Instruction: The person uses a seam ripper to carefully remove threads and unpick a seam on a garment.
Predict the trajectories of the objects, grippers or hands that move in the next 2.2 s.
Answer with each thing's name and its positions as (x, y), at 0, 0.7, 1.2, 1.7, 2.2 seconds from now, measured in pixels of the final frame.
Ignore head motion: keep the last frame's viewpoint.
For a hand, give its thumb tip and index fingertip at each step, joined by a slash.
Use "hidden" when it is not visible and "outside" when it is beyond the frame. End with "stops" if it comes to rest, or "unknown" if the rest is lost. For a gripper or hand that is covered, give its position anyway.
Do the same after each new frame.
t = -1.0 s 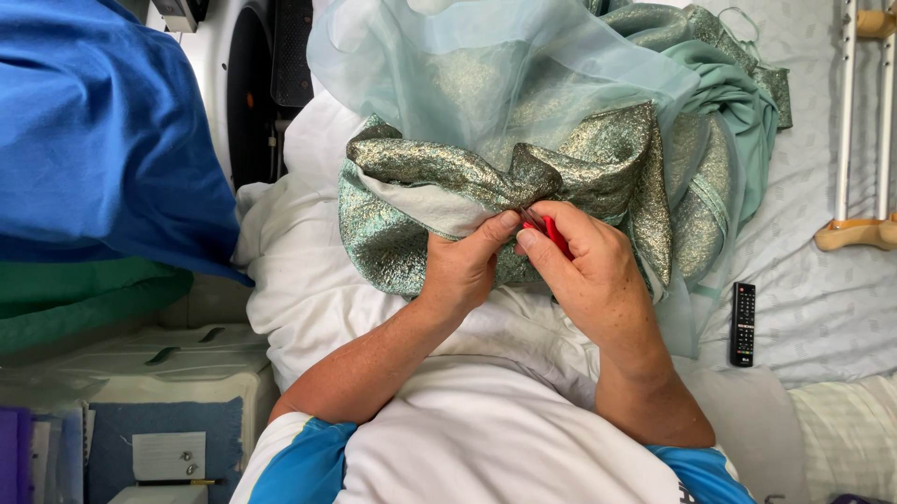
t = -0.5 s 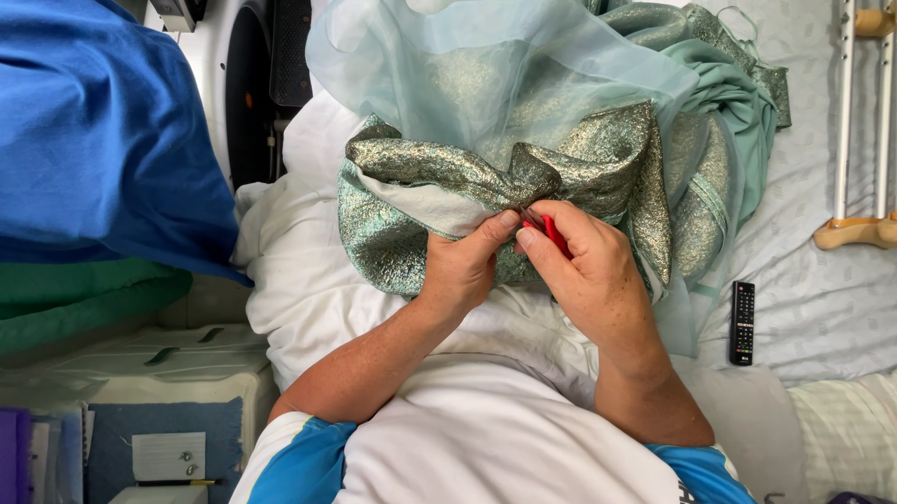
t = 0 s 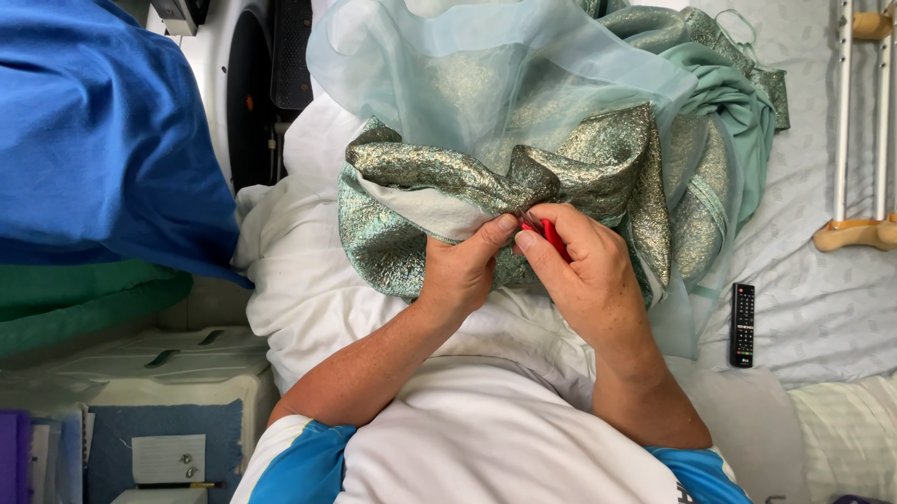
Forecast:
red thread snips: (548, 235) (548, 239) (549, 239) (549, 253) (551, 254)
left hand: (509, 222)/(500, 199) (520, 216)/(507, 203) (513, 219)/(507, 202) (522, 231)/(510, 202) (527, 238)/(513, 202)
right hand: (522, 235)/(522, 229) (525, 238)/(523, 229) (527, 236)/(525, 227) (548, 229)/(522, 232) (545, 231)/(529, 239)

